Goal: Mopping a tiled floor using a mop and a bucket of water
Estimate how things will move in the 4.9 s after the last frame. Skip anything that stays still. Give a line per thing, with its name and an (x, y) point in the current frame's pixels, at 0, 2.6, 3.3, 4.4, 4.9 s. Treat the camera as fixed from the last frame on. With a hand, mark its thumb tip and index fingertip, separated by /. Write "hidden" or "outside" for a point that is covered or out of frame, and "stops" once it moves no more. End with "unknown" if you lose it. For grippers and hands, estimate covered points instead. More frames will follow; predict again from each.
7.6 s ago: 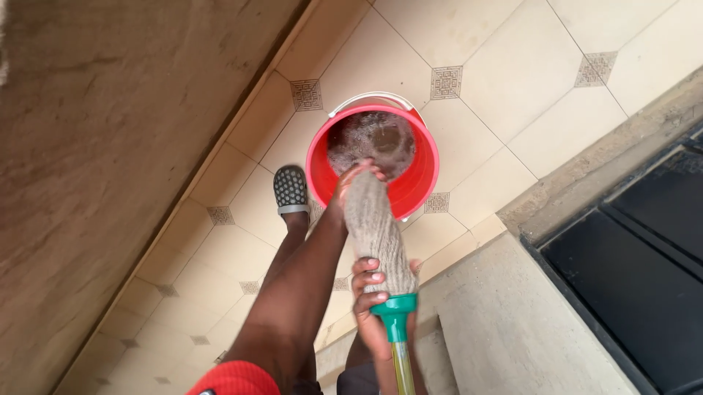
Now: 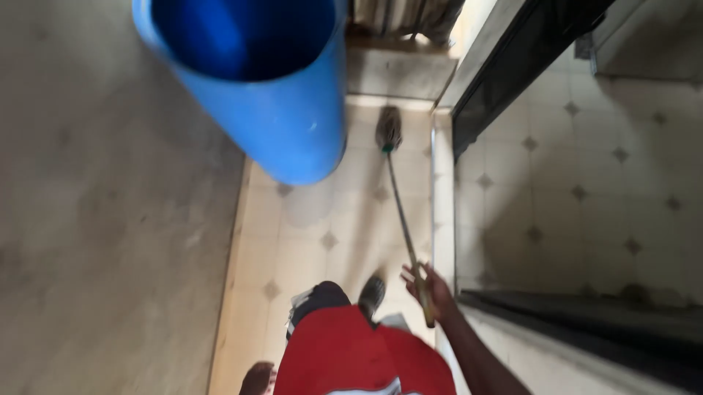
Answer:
string mop with green socket and long handle: (389, 149) (388, 86) (364, 60) (441, 122) (419, 217)
left hand: (278, 362)/(283, 365) (447, 163)/(434, 164) (421, 144)/(410, 135) (470, 221)/(467, 213) (471, 327)/(460, 320)
right hand: (426, 265)/(416, 263) (546, 235)/(505, 223) (486, 27)/(485, 51) (539, 221)/(553, 230) unknown

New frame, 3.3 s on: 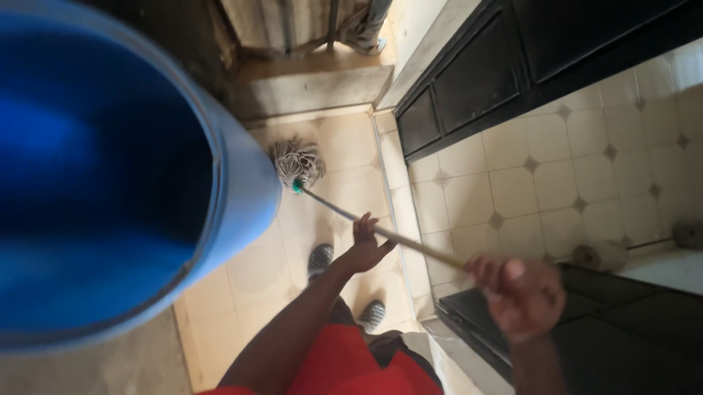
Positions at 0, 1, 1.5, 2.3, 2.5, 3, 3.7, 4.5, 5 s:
string mop with green socket and long handle: (298, 187) (420, 238) (410, 329) (342, 206) (322, 227) (240, 320) (162, 355) (250, 382) (335, 296)
left hand: (395, 244)/(374, 220) (468, 325)/(460, 305) outside (378, 289)/(382, 279) (373, 287)/(378, 276) (348, 346)/(347, 331) (289, 362)/(276, 343) (376, 340)/(343, 318) (429, 344)/(407, 298)
right hand: (517, 274)/(517, 301) outside unknown

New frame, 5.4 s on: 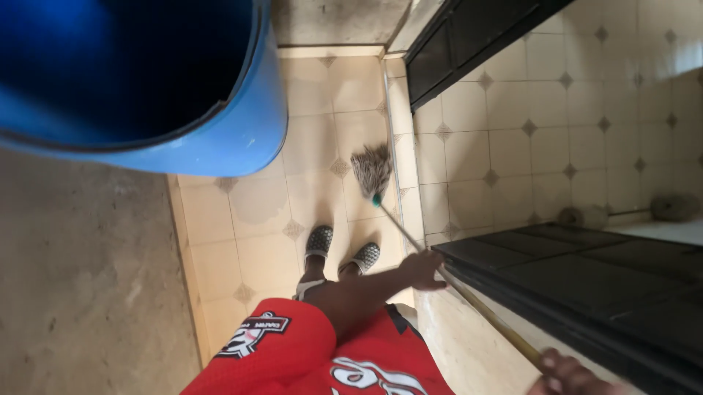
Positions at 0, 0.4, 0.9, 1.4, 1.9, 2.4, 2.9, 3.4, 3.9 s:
string mop with green socket and long handle: (377, 200) (317, 195) (247, 254) (336, 293) (421, 251) (391, 312) (282, 290) (185, 342) (299, 381)
left hand: (444, 284)/(443, 261) (402, 276)/(395, 268) (334, 292)/(325, 293) (389, 297)/(377, 278) (446, 304)/(442, 278) outside/(441, 373) (381, 382)/(367, 356) (303, 358)/(290, 334) (382, 370)/(355, 343)
right hand: (572, 374)/(551, 367) (577, 366)/(546, 392) (441, 330)/(426, 342) outside outside outside outside outside outside

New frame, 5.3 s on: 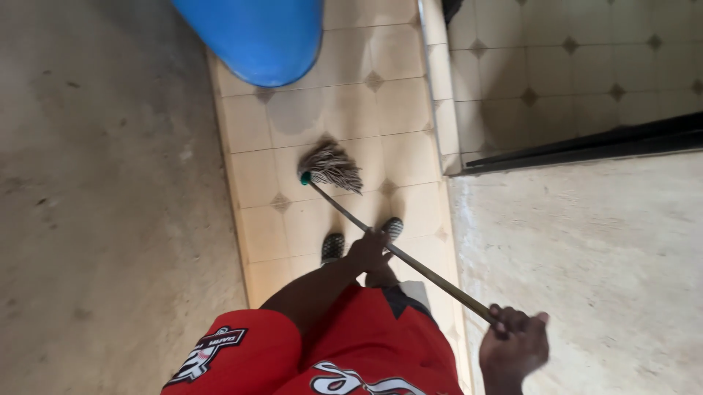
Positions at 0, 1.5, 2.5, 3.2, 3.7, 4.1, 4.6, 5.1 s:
string mop with green socket and long handle: (306, 178) (368, 234) (403, 262) (291, 314) (408, 332) (481, 325) (433, 353) (296, 350)
left hand: (392, 255)/(386, 242) (433, 236)/(408, 233) (472, 344)/(464, 324) (369, 337)/(353, 316) (451, 324)/(437, 304) (515, 369)/(501, 346) outside outside/(361, 389)
right hand: (525, 308)/(518, 323) (544, 327)/(560, 344) outside (475, 392)/outside outside outside outside outside

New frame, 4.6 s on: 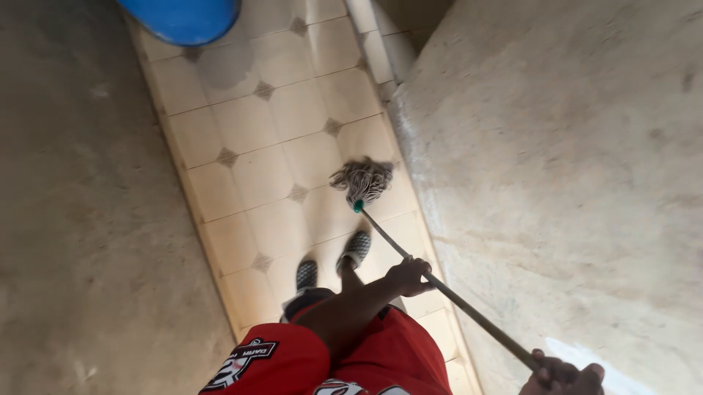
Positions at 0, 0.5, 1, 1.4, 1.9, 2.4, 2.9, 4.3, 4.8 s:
string mop with green socket and long handle: (358, 206) (217, 224) (256, 298) (341, 250) (410, 231) (341, 269) (213, 319) (399, 319) (288, 325)
left hand: (436, 288)/(428, 275) (314, 285)/(308, 279) (364, 305)/(338, 285) (433, 285)/(407, 260) (459, 305)/(455, 271) (423, 345)/(417, 332) (320, 347)/(310, 336) (457, 390)/(454, 373) (358, 386)/(366, 373)
right hand: (579, 372)/(578, 387) (397, 341)/(388, 343) (434, 343)/(445, 374) outside (539, 394)/(529, 387) outside outside unknown

